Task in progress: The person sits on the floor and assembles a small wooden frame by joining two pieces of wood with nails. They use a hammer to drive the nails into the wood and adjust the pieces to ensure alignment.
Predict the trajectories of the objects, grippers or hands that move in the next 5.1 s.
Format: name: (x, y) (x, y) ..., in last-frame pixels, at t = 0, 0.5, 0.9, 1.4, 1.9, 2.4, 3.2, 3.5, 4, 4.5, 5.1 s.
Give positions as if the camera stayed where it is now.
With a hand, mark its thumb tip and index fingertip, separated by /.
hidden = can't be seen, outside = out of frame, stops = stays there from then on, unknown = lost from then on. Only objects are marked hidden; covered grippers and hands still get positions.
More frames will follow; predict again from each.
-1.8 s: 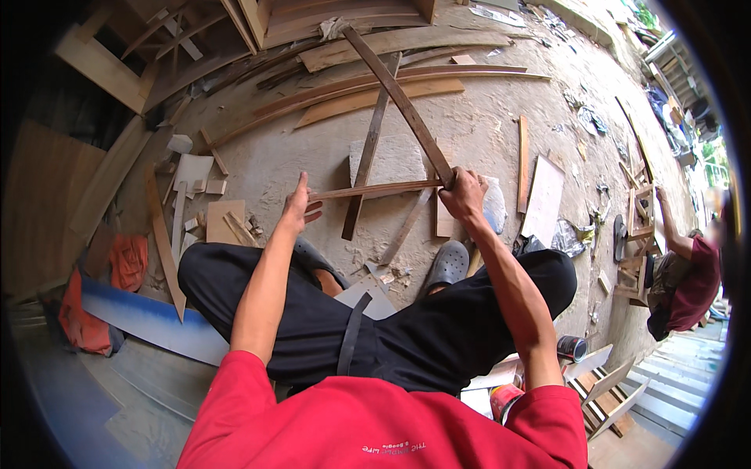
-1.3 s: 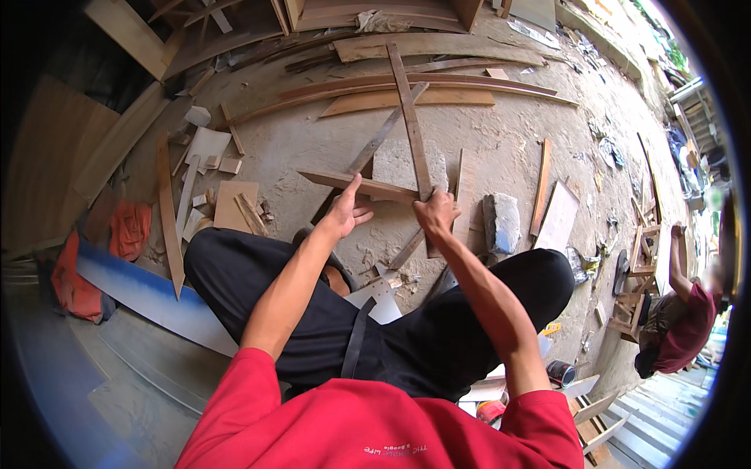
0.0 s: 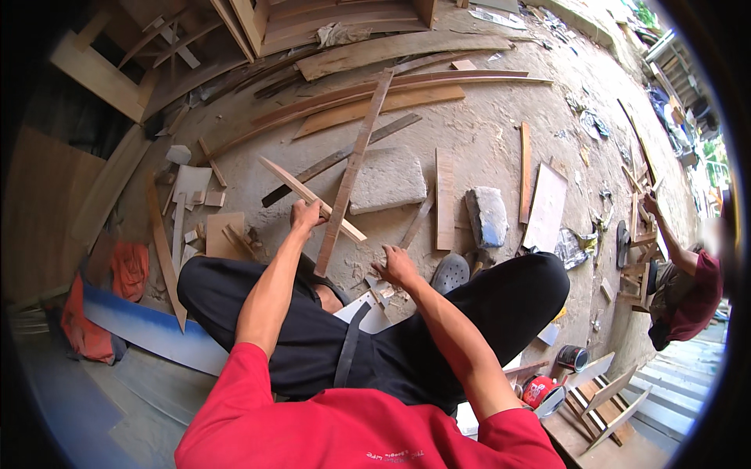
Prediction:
wooden frame of a plywood panel and two long strips: (312, 199) (315, 204) (310, 205) (320, 217) stops
short flat plywood plank: (445, 199) (445, 199) (445, 199) (445, 199) (445, 199) (445, 199) (445, 199) (445, 199) (445, 199) (443, 198) (462, 200)
left hand: (322, 202)/(319, 205) (321, 206)/(319, 208) (320, 200)/(319, 206) (332, 214)/(329, 214) (356, 216)/(324, 205) (367, 235)/(335, 215) (370, 238)/(335, 216) (364, 239)/(329, 215) (361, 239)/(323, 215) (364, 241)/(326, 218) (369, 235)/(334, 215)
right hand: (373, 265)/(385, 248) (400, 289)/(410, 281) (405, 290)/(413, 283) (409, 294)/(419, 287) (413, 293)/(423, 287) (411, 287)/(420, 284) (472, 239)/(476, 239) (493, 273)/(497, 278) (451, 254)/(460, 249) (427, 248)/(449, 233) (475, 230)/(475, 228)

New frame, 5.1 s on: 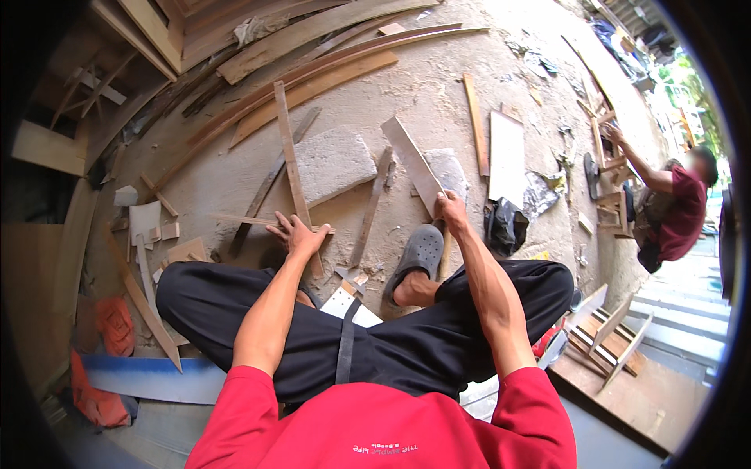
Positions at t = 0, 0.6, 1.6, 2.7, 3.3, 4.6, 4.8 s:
wooden frame of a plywood panel and two long strips: (272, 223) (281, 220) (273, 224) (274, 224) (273, 223) (256, 211) (244, 194)
short dark wooden strip: (371, 208) (371, 208) (370, 211) (396, 206) (392, 216) (386, 207) (386, 205)
short flat plywood plank: (415, 168) (489, 241) hidden (481, 217) stops
left hand: (328, 228)/(288, 216) (324, 219)/(293, 215) (293, 271)/(287, 262) (281, 219)/(285, 230) (295, 211)/(313, 221) (269, 191)/(286, 187) (262, 175)/(279, 171)
right hand: (436, 195)/(436, 193) (484, 275)/(488, 275) (366, 247)/(363, 226) (393, 238)/(409, 222) (389, 252)/(407, 236) (385, 223)/(395, 231) (379, 225)/(391, 230)

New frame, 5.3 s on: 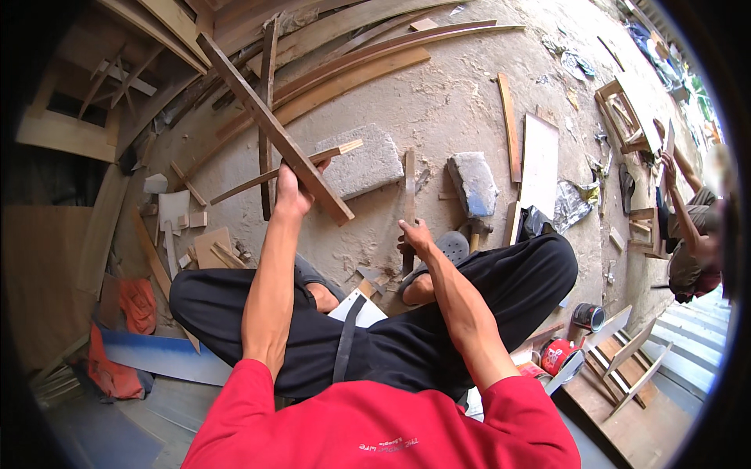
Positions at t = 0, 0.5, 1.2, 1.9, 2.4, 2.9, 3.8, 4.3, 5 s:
wooden frame of a plywood panel and two long strips: (285, 170) (271, 190) (240, 194) (235, 222) (218, 226) (216, 227) (227, 202) (230, 211) (230, 211)
short dark wooden strip: (410, 211) (406, 218) (417, 219) (420, 224) (421, 221) (415, 227) (417, 228) (410, 227) (354, 207)
left hand: (291, 152)/(313, 151) (279, 165)/(303, 165) (264, 169)/(289, 164) (259, 212)/(294, 201) (246, 218)/(280, 205) (242, 220)/(276, 207) (233, 197)/(241, 199) (195, 189)/(201, 189) (241, 160)/(235, 155)
right hand: (401, 225)/(412, 223) (413, 222)/(411, 231) (408, 219)/(413, 227) (409, 227)/(419, 233) (408, 231)/(420, 235) (407, 232)/(417, 238) (413, 236)/(422, 232) (405, 222)/(413, 226) (344, 196)/(350, 194)

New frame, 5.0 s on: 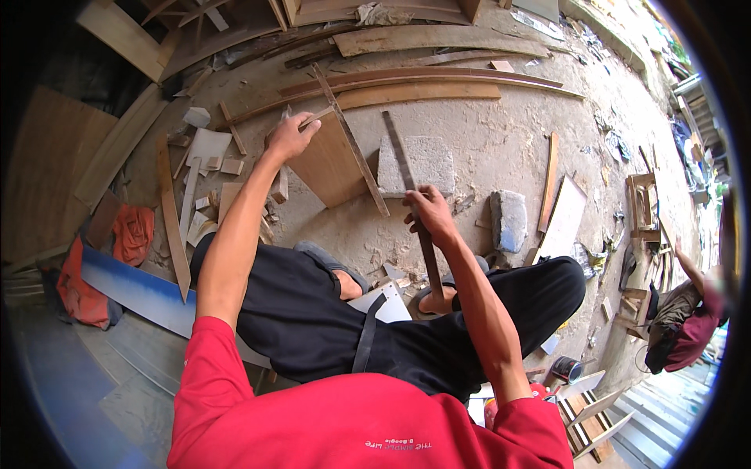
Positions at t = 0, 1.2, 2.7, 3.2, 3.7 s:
short dark wooden strip: (414, 205) (394, 241) (430, 233) (440, 246) (478, 264)
left hand: (321, 122)/(312, 116) (315, 160)/(323, 153) (410, 164)/(405, 159) (441, 179)/(432, 173) (516, 216)/(505, 209)
right hand: (411, 192)/(413, 193) (385, 229)/(383, 233) (420, 229)/(423, 231) (429, 240)/(429, 241) (471, 252)/(467, 250)

